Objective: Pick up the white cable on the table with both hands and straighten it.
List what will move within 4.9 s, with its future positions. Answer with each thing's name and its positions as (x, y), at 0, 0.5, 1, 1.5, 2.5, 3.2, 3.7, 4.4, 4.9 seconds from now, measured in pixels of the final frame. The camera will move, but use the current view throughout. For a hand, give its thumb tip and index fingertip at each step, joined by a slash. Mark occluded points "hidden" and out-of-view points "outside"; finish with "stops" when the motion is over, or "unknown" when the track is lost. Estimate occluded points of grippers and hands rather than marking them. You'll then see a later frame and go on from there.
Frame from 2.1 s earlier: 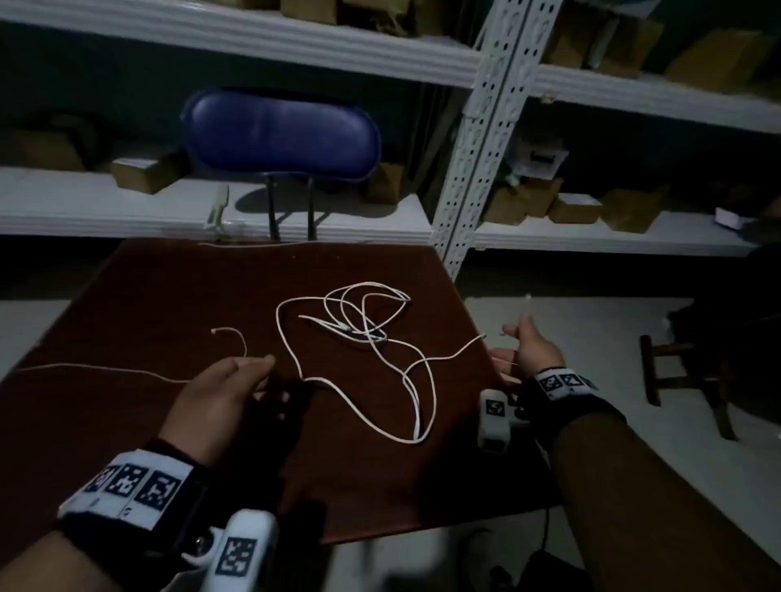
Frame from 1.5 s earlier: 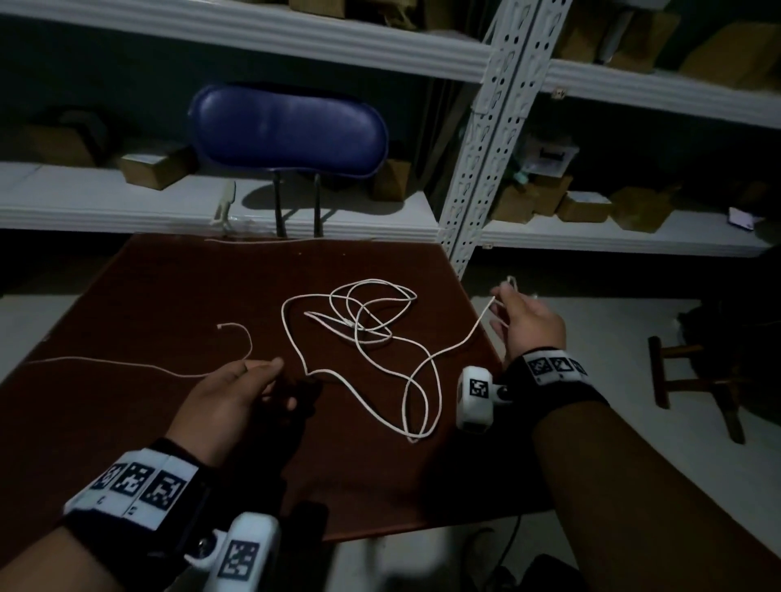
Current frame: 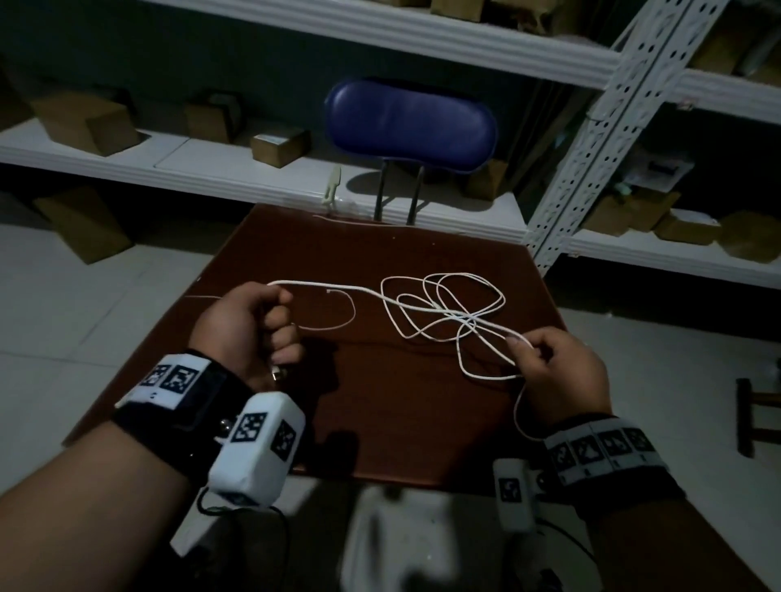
white cable: (445, 317) (450, 325) (437, 352) (430, 362) (403, 333) (391, 339) (383, 336) (383, 345) (415, 361)
left hand: (281, 294)/(281, 303) (332, 306)/(365, 331) (439, 351)/(437, 329) (446, 398)/(411, 411) (247, 277)/(237, 289) (322, 278)/(315, 297) (318, 278)/(311, 296) (310, 261)/(308, 331) (387, 358)/(368, 358)
right hand: (513, 338)/(517, 355) (486, 327)/(478, 355) (423, 387)/(438, 403) (441, 391)/(431, 389) (548, 351)/(557, 374) (396, 386)/(407, 382) (378, 391)/(390, 398) (391, 393)/(395, 395) (410, 379)/(407, 377)

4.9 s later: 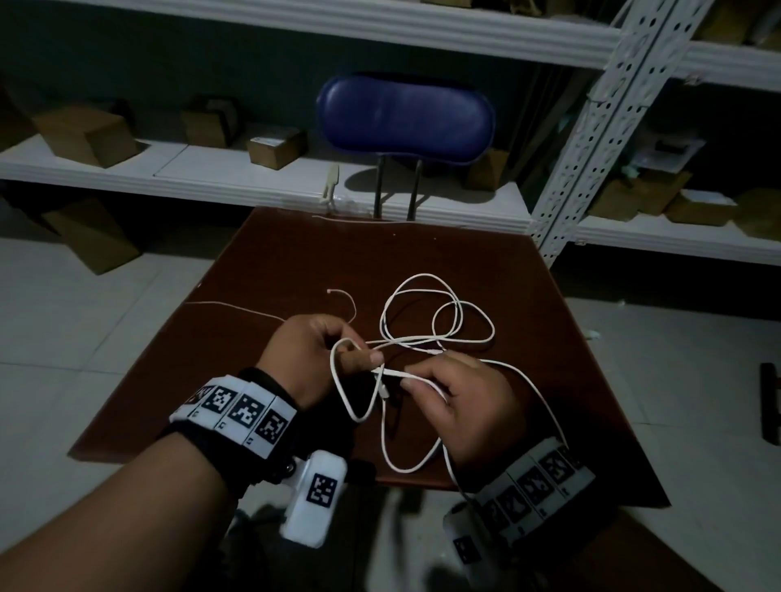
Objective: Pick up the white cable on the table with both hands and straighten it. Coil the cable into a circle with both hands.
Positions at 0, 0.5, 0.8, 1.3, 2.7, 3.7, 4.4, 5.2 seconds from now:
white cable: (412, 360) (417, 339) (417, 340) (420, 343) (427, 328) (460, 334) (423, 331) (430, 337)
left hand: (383, 358)/(364, 359) (388, 367)/(374, 358) (377, 344)/(353, 344) (337, 316)/(340, 317) (270, 274)/(270, 309) (237, 263)/(237, 297) (353, 307)/(327, 349) (382, 360)/(379, 387)
right hand: (407, 379)/(405, 376) (437, 351)/(433, 362) (436, 355)/(428, 365) (445, 361)/(444, 373) (542, 334)/(544, 337) (596, 326)/(586, 320) (453, 391)/(441, 376) (423, 375)/(424, 317)

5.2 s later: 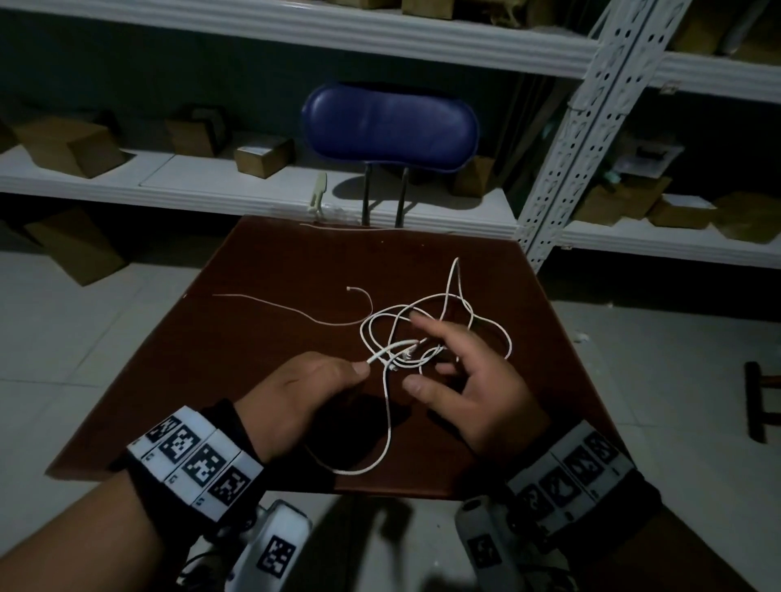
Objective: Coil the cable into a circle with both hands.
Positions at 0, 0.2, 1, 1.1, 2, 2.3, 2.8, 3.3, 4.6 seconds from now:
white cable: (412, 347) (411, 347) (420, 348) (421, 354) (412, 357) (412, 362) (405, 376) (386, 380) (390, 353)
left hand: (365, 370)/(362, 397) (370, 353)/(350, 384) (375, 393)/(367, 389) (373, 420)/(367, 412) (377, 404)/(409, 332) (390, 364)/(381, 366) (363, 355)/(367, 350) (337, 335)/(340, 329) (318, 300)/(329, 333)
right hand: (407, 384)/(408, 326) (434, 346)/(427, 361) (445, 348)/(428, 365) (447, 348)/(431, 364) (395, 399)/(406, 437) (423, 374)/(424, 386) (436, 355)/(421, 360) (410, 370)/(406, 400) (419, 361)/(414, 375)

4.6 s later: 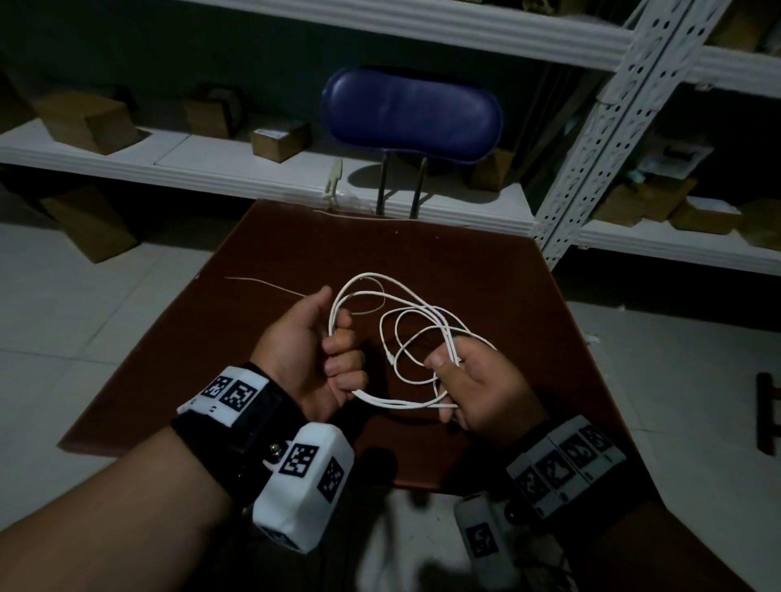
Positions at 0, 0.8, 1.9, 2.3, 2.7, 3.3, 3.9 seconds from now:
white cable: (406, 344) (413, 351) (387, 346) (376, 331) (377, 321) (389, 337) (417, 365)
left hand: (335, 286)/(346, 320) (337, 285)/(353, 318) (271, 253)/(275, 284) (258, 243)/(266, 275) (267, 242)/(275, 267) (279, 256)/(284, 287) (335, 281)/(332, 317)
right hand: (434, 354)/(429, 367) (433, 359)/(431, 375) (539, 363)/(552, 344) (416, 447)/(423, 493) (394, 377)/(363, 391) (522, 311)/(485, 306) (508, 335)/(494, 295)

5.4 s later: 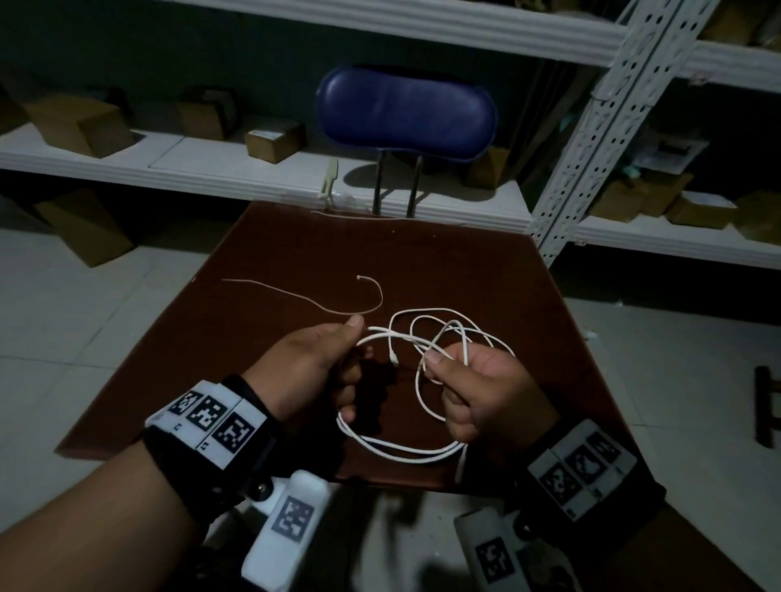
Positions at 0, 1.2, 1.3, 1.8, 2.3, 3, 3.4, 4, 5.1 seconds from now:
white cable: (419, 378) (408, 388) (407, 388) (415, 367) (429, 347) (433, 368) (430, 375) (421, 377) (412, 352)
left hand: (369, 319)/(365, 351) (352, 293)/(344, 323) (349, 286)/(343, 316) (345, 268)/(334, 308) (363, 278)/(348, 308) (380, 334)/(388, 363) (400, 338)/(392, 354) (362, 301)/(367, 313) (356, 303)/(349, 326)
right hand: (429, 351)/(434, 375) (410, 380)/(433, 433) (405, 375)/(423, 432) (442, 342)/(407, 347) (480, 311)/(497, 288) (462, 336)/(454, 368) (435, 371)/(432, 392) (430, 367)/(425, 389) (457, 345)/(446, 357)

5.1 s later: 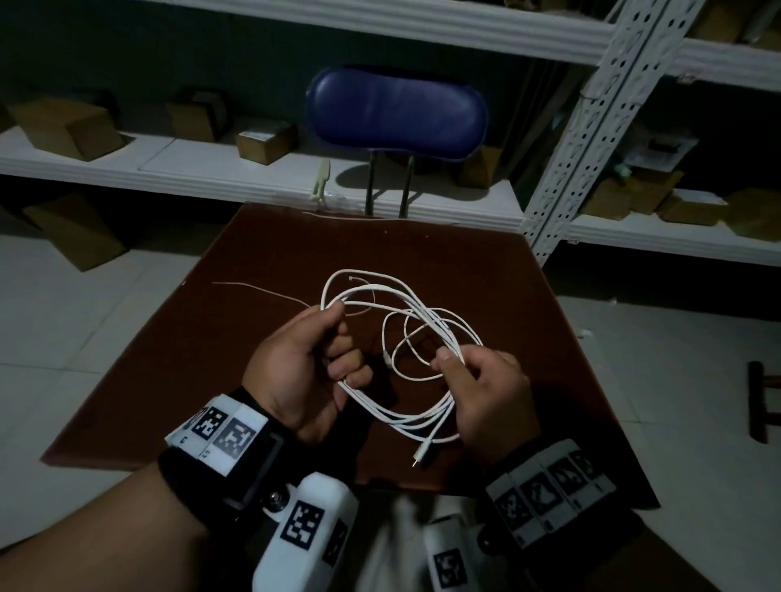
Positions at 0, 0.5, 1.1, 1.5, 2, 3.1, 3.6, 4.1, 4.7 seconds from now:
white cable: (400, 354) (406, 352) (410, 359) (416, 362) (420, 374) (403, 377) (396, 364) (396, 371) (402, 392)
left hand: (343, 306)/(336, 329) (359, 319)/(347, 345) (358, 329)/(343, 357) (381, 362)/(378, 372) (386, 364)/(368, 391) (390, 370)/(379, 333) (341, 314)/(340, 323) (356, 326)/(331, 338) (373, 367)/(359, 342)
right hand: (445, 347)/(436, 359) (462, 338)/(454, 330) (439, 337)/(411, 357) (452, 337)/(473, 326) (458, 349)/(469, 370) (442, 353)/(446, 380) (443, 348)/(441, 362) (433, 354)/(425, 376) (439, 345)/(458, 375)

